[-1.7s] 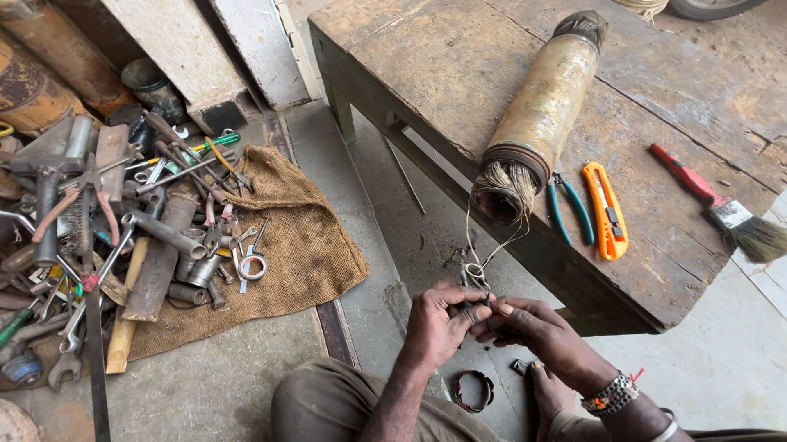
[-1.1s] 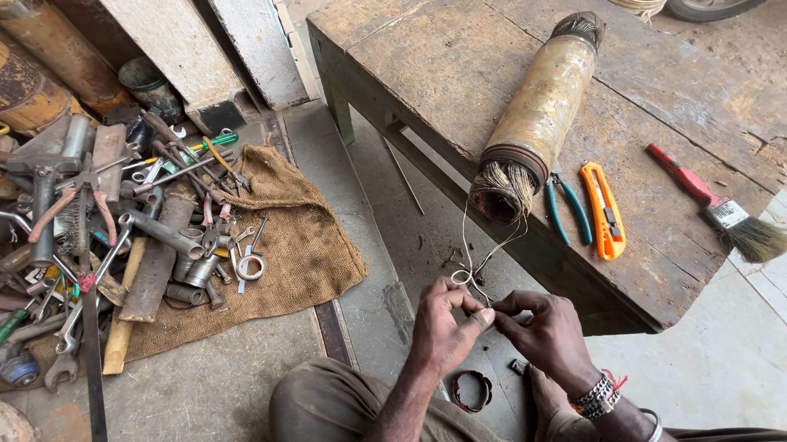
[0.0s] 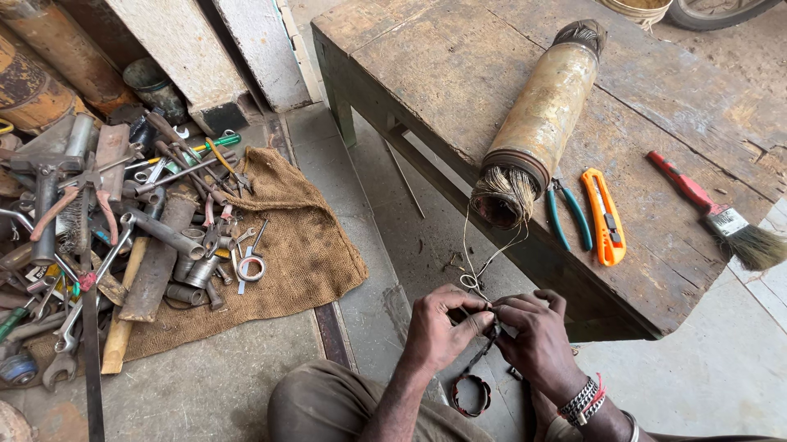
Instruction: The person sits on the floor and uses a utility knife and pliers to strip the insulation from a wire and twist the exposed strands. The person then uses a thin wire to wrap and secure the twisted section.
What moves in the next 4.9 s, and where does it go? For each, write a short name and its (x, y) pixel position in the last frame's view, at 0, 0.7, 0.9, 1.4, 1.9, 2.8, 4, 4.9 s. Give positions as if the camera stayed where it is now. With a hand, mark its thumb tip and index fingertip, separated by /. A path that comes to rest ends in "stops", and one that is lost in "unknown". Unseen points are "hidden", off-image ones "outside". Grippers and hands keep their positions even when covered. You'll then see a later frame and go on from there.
white wire with black insulated end: (471, 282) (485, 271) (492, 277) (410, 273) (415, 266) (451, 267) (484, 268) (477, 277)
left hand: (492, 316)/(481, 305) (494, 314)/(504, 303) (501, 323)/(514, 317) (450, 296)/(452, 288) (449, 282)/(446, 277) (476, 302)/(476, 301) (469, 318)/(459, 305) (489, 320)/(492, 303)
right hand: (488, 334)/(489, 313) (511, 295)/(502, 292) (506, 302)/(498, 297) (471, 311)/(478, 337) (454, 322)/(451, 328) (487, 311)/(491, 308) (502, 303)/(498, 305) (489, 312)/(485, 332)

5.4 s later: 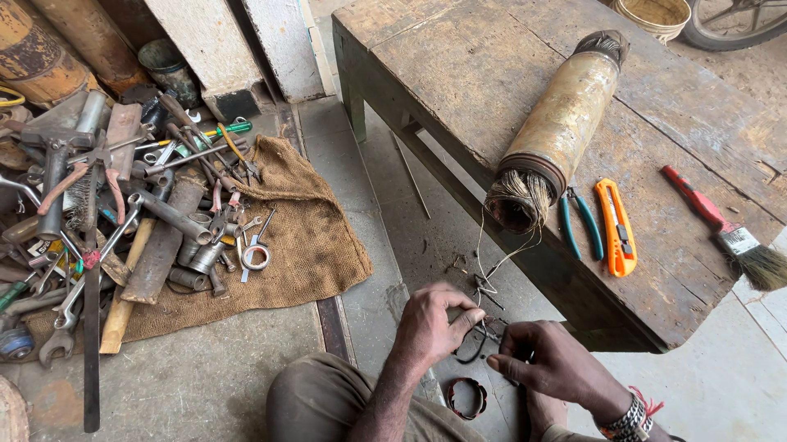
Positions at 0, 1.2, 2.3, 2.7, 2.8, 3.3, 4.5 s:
white wire with black insulated end: (481, 282) (465, 282) (472, 309) (501, 304) (502, 303) (495, 287) (508, 301)
left hand: (486, 316)/(474, 311) (477, 307)/(481, 310) (455, 330)/(455, 329) (502, 363)/(508, 376) (511, 359)/(520, 371) (497, 342)/(492, 336) (489, 349)/(506, 325)
right hand: (491, 364)/(507, 365) (507, 311)/(503, 327) (508, 337)/(515, 348) (487, 310)/(492, 319) (480, 312)/(481, 316) (503, 349)/(505, 320) (477, 321)/(474, 318)

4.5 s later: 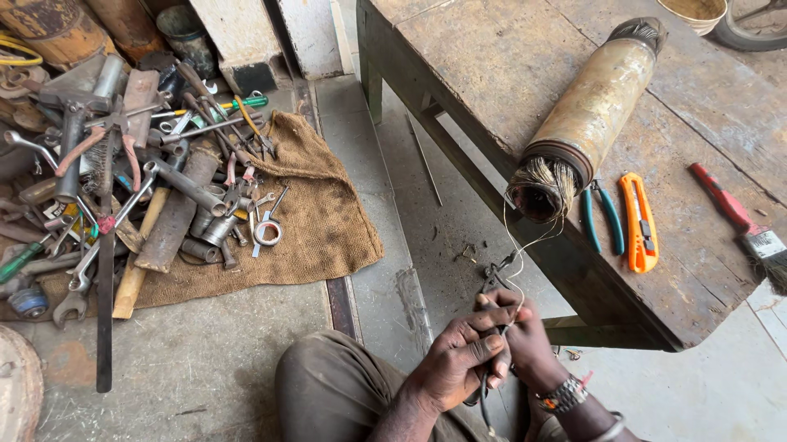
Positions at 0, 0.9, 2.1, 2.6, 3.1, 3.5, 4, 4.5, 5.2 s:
white wire with black insulated end: (518, 290) (511, 273) (513, 287) (502, 287) (507, 292) (510, 296) (481, 278) (493, 306) (486, 316)
left hand: (497, 337)/(516, 314) (512, 337)/(457, 284) (513, 343)/(517, 317) (511, 342)/(511, 323) (500, 337)/(507, 323) (508, 347)/(513, 330) (488, 290)/(487, 287) (501, 337)/(518, 335) (491, 387)/(472, 394)
right hand: (484, 309)/(481, 306) (513, 338)/(495, 292) (521, 320)/(521, 314) (490, 321)/(492, 315) (524, 355)/(505, 347) (504, 363)/(500, 359) (514, 361)/(517, 366) (503, 388)/(488, 386) (494, 386)/(493, 370)

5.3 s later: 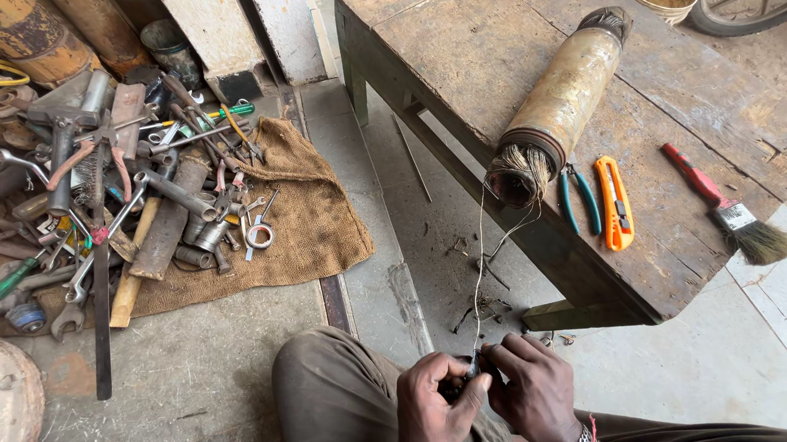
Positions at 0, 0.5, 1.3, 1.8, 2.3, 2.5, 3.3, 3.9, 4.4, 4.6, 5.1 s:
white wire with black insulated end: (476, 301) (473, 295) (485, 293) (483, 297) (481, 286) (483, 291) (492, 284) (477, 284) (466, 289) (467, 289) (474, 287)
left hand: (486, 377)/(462, 380) (482, 376)/(469, 366) (487, 363)/(485, 336) (482, 359)/(480, 349) (480, 360)/(478, 325) (481, 360)/(488, 341) (492, 326)/(488, 314) (485, 329)/(486, 336) (475, 341)/(480, 339) (476, 341)/(485, 338) (469, 332)/(474, 330)
right hand: (486, 371)/(484, 350) (490, 374)/(481, 352) (507, 343)/(491, 347) (503, 343)/(492, 352) (492, 332)/(480, 340) (491, 330)/(488, 340) (491, 341)/(487, 337) (499, 336)/(503, 330) (487, 347)/(489, 329) (491, 344)/(494, 331) (551, 310)/(556, 276)

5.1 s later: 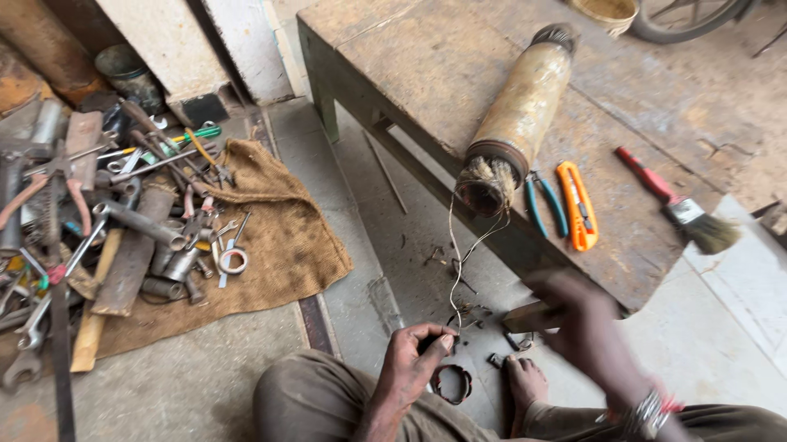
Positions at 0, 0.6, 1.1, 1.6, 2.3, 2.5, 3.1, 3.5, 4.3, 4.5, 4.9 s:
orange utility knife: (577, 206) (610, 224) (507, 370) (500, 373) (500, 382) (500, 382) (520, 374) (513, 371) (542, 360) (540, 358) (535, 360)
white wire with black insulated end: (453, 295) (458, 288) (457, 294) (465, 295) (454, 297) (452, 298) (454, 297) (462, 299) (468, 300) stops
left hand: (451, 340)/(456, 338) (453, 331)/(458, 333) (464, 353)/(460, 344) (465, 358)/(459, 353) (457, 357)/(452, 356) (456, 358)/(449, 355) (456, 356)/(449, 356) (469, 372)/(455, 364) (477, 353)/(466, 359) (472, 344)/(466, 357) (480, 341)/(468, 354)
right hand: (527, 311)/(529, 278) (615, 246)/(605, 238) (513, 392)/(512, 357) (506, 398)/(503, 356) (511, 410)/(500, 361) (510, 407)/(501, 364) (524, 391)/(516, 356) (505, 388)/(502, 347) (489, 378)/(496, 334) (483, 376)/(499, 342) (478, 389)/(501, 359)

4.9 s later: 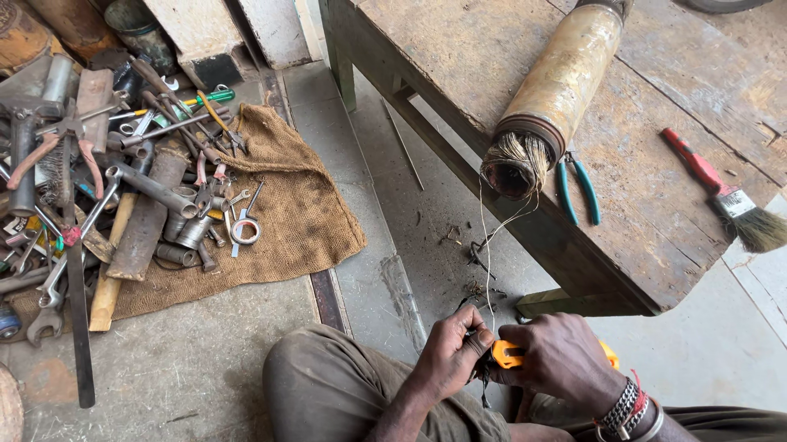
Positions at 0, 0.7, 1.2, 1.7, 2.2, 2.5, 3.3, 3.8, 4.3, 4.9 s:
orange utility knife: (551, 354) (544, 336) (651, 209) stops
white wire with black insulated end: (488, 285) (504, 273) (510, 268) (505, 263) (543, 259) (545, 257) (545, 254) (542, 256) (538, 257) (519, 273)
left hand: (493, 329)/(479, 341) (470, 299)/(469, 309) (467, 309)/(468, 315) (429, 268)/(432, 272) (445, 268)/(450, 263) (452, 278)/(448, 275) (459, 280)/(462, 273) (473, 289)/(473, 277) (518, 320)/(513, 302) (502, 338)/(498, 329)
right hand: (489, 377)/(515, 349) (543, 361)/(541, 324) (552, 299)/(552, 252) (479, 342)/(486, 339) (523, 318)/(527, 309) (526, 319)/(532, 312) (526, 315)/(527, 305) (526, 312)/(526, 301) (526, 316)/(526, 305) (512, 328)/(506, 335)

